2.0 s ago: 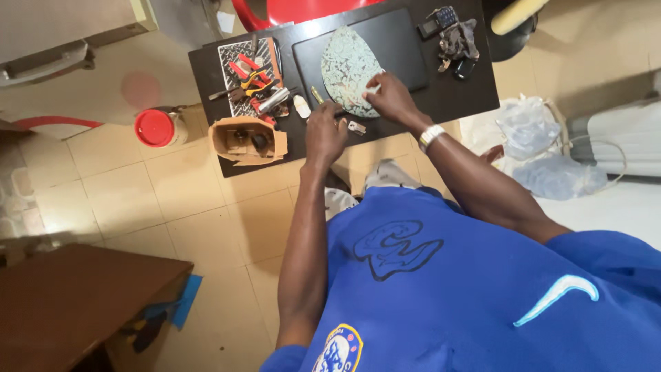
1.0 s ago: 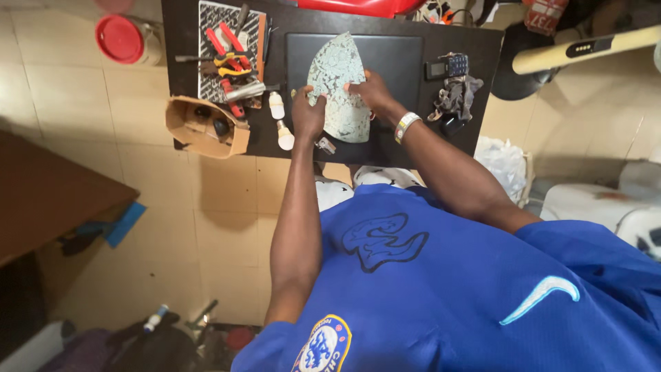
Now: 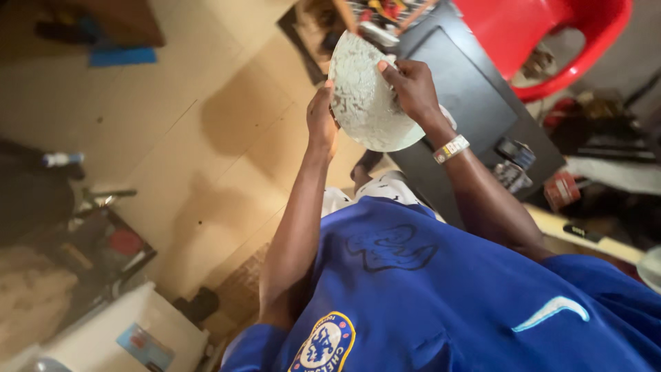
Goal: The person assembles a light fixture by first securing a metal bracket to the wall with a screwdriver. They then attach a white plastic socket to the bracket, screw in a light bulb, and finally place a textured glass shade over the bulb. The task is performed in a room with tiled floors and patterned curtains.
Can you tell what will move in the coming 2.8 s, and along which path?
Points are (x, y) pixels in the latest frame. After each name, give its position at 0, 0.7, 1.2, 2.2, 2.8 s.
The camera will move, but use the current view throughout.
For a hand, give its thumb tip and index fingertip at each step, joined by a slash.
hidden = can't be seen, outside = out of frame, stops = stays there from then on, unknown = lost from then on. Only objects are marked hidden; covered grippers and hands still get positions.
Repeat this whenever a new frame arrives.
textured glass lamp shade: (372, 98) (148, 241) (34, 310) outside outside
left hand: (328, 87)/(340, 83) (123, 264)/(129, 243) (46, 350)/(38, 331) outside outside
right hand: (381, 63)/(388, 86) (131, 228)/(135, 211) outside outside outside

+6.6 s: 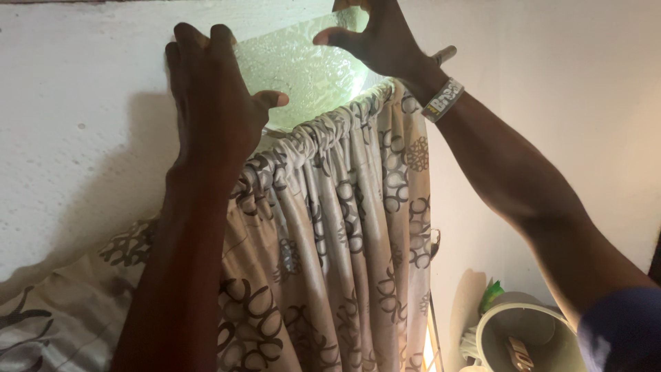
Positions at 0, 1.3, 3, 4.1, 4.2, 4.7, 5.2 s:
textured glass lamp shade: (297, 70) (303, 56) (293, 69) (285, 77) (286, 80) stops
left hand: (281, 96)/(230, 46) (285, 74)/(236, 16) (271, 89)/(224, 36) (201, 83)/(194, 64) (206, 84)/(200, 67) (226, 83)/(212, 73) (239, 80)/(220, 69)

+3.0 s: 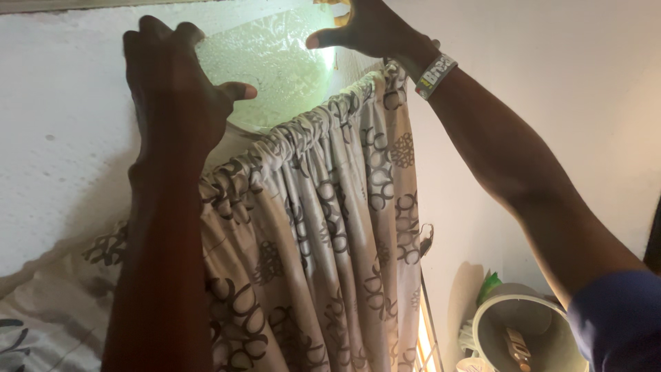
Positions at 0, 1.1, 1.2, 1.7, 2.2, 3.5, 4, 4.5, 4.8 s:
textured glass lamp shade: (271, 70) (260, 79) (261, 83) (262, 85) (267, 83) (258, 84) stops
left hand: (247, 92)/(195, 41) (176, 89)/(167, 70) (181, 90)/(174, 73) (200, 88)/(185, 78) (214, 84)/(193, 74) (193, 79)/(177, 68) (200, 95)/(191, 90) (197, 91)/(189, 88) (186, 81)/(182, 74)
right hand: (312, 49)/outside (311, 57)/(316, 1) (312, 61)/(316, 9) (310, 67)/(314, 14) (311, 68)/(317, 16) (311, 63)/(320, 20) (316, 79)/(313, 15) (320, 89)/(312, 10) (317, 88)/(316, 19)

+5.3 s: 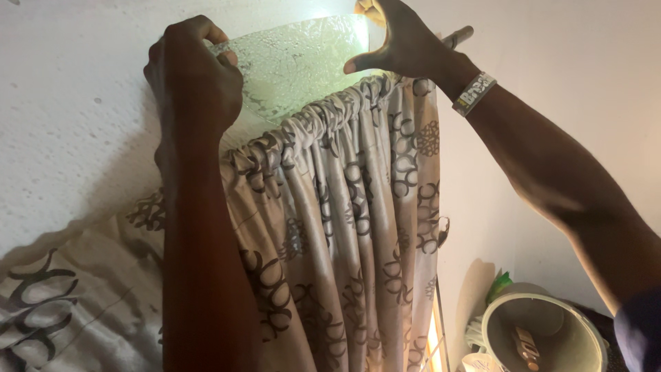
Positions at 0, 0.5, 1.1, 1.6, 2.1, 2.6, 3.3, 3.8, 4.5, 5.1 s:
left hand: (226, 57)/(224, 51) (224, 54)/(219, 42) (247, 92)/(210, 41) (248, 84)/(214, 41) (251, 94)/(214, 43) (305, 108)/(269, 56) (448, 218)/(450, 187) (482, 313)/(480, 289) outside outside
right hand: (348, 76)/outside (349, 76)/outside (345, 78)/(342, 9) (347, 76)/(344, 8) (348, 81)/(353, 3) (360, 84)/(383, 5) (439, 197)/(438, 184) (487, 298)/(478, 300) outside outside

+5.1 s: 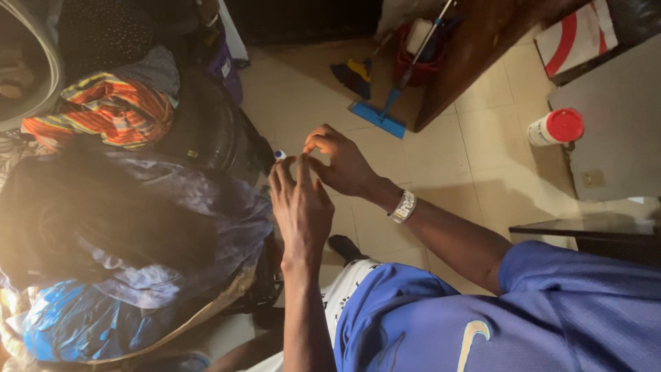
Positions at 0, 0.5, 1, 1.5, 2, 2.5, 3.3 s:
left hand: (316, 184)/(303, 154) (387, 252)/(386, 221) (463, 322)/(471, 310) (625, 335)/(636, 328) outside outside outside
right hand: (307, 161)/(308, 153) (396, 230)/(400, 211) (468, 312)/(487, 278) (633, 346)/(647, 322) outside outside outside

